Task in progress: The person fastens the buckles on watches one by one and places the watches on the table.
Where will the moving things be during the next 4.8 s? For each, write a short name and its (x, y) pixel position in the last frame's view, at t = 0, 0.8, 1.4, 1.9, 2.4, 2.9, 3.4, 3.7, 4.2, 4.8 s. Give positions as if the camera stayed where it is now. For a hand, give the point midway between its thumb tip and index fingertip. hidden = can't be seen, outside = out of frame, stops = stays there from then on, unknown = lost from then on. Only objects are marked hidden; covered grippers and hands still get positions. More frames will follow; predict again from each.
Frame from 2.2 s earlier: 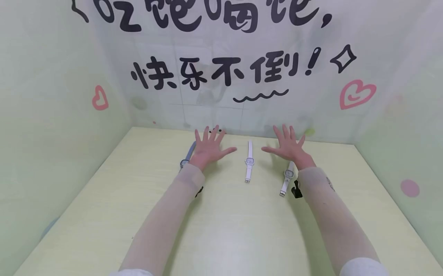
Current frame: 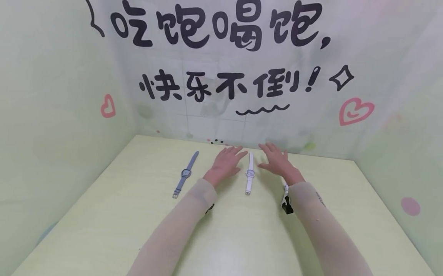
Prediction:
white wristwatch: (250, 173) (250, 173) (250, 173) (251, 174) (250, 174) (250, 173) (250, 172) (249, 170) (247, 168) (247, 165)
left hand: (236, 160) (238, 171) (242, 175) (243, 180) (243, 183) (241, 181) (240, 182) (241, 182) (236, 181) (233, 179)
right hand: (253, 154) (252, 158) (249, 160) (249, 160) (245, 164) (247, 165) (245, 159) (247, 155) (246, 154) (247, 150)

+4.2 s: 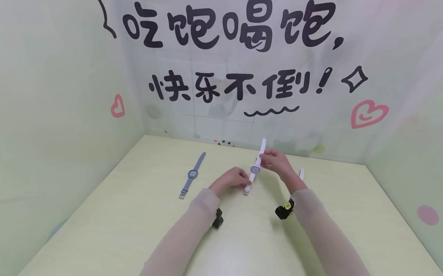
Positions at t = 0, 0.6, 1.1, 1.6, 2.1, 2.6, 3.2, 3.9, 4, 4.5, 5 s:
left hand: (243, 183) (240, 181) (243, 178) (243, 170) (237, 163) (232, 158) (230, 153) (230, 151) (230, 151) stops

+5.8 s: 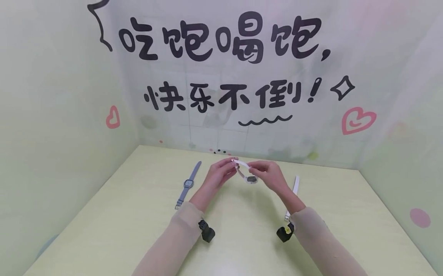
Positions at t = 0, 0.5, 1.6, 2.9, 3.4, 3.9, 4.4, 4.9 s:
white wristwatch: (251, 179) (243, 186) (242, 182) (243, 178) (241, 176) (239, 181) (238, 180) (245, 175)
left hand: (230, 161) (235, 166) (241, 175) (240, 177) (238, 175) stops

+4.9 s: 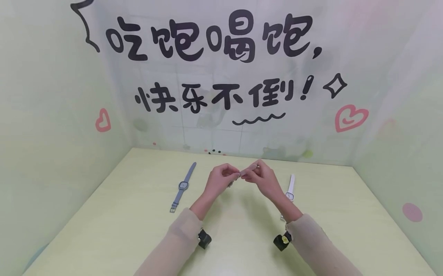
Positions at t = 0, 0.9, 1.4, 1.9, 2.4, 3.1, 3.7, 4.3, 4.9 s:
white wristwatch: (239, 176) (242, 174) (245, 172) (248, 170) (241, 179) (238, 180) (236, 179) (233, 178) (230, 178)
left hand: (233, 173) (233, 172) (236, 171) (240, 169) (241, 168) (237, 167) (236, 166) (232, 167) (230, 166)
right hand: (240, 170) (236, 174) (237, 173) (240, 170) (244, 169) (239, 169) (240, 165) (237, 160) (236, 167)

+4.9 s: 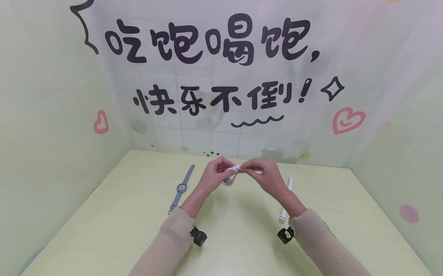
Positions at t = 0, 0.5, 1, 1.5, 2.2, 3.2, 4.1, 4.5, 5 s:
white wristwatch: (229, 180) (229, 180) (231, 180) (232, 181) (233, 185) (234, 184) (237, 181) stops
left hand: (229, 168) (229, 168) (232, 170) (232, 172) (231, 174) (228, 176) (223, 176) stops

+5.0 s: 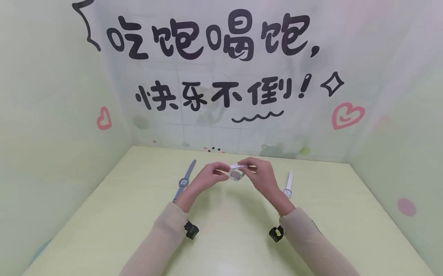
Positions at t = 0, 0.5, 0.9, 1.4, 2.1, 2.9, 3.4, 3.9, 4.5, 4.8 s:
white wristwatch: (236, 174) (235, 172) (234, 173) (235, 175) (237, 177) stops
left hand: (223, 172) (225, 171) (225, 170) (226, 171) (230, 172) (233, 174) (233, 176) (230, 172) stops
right hand: (232, 166) (233, 164) (233, 166) (234, 169) (234, 172) stops

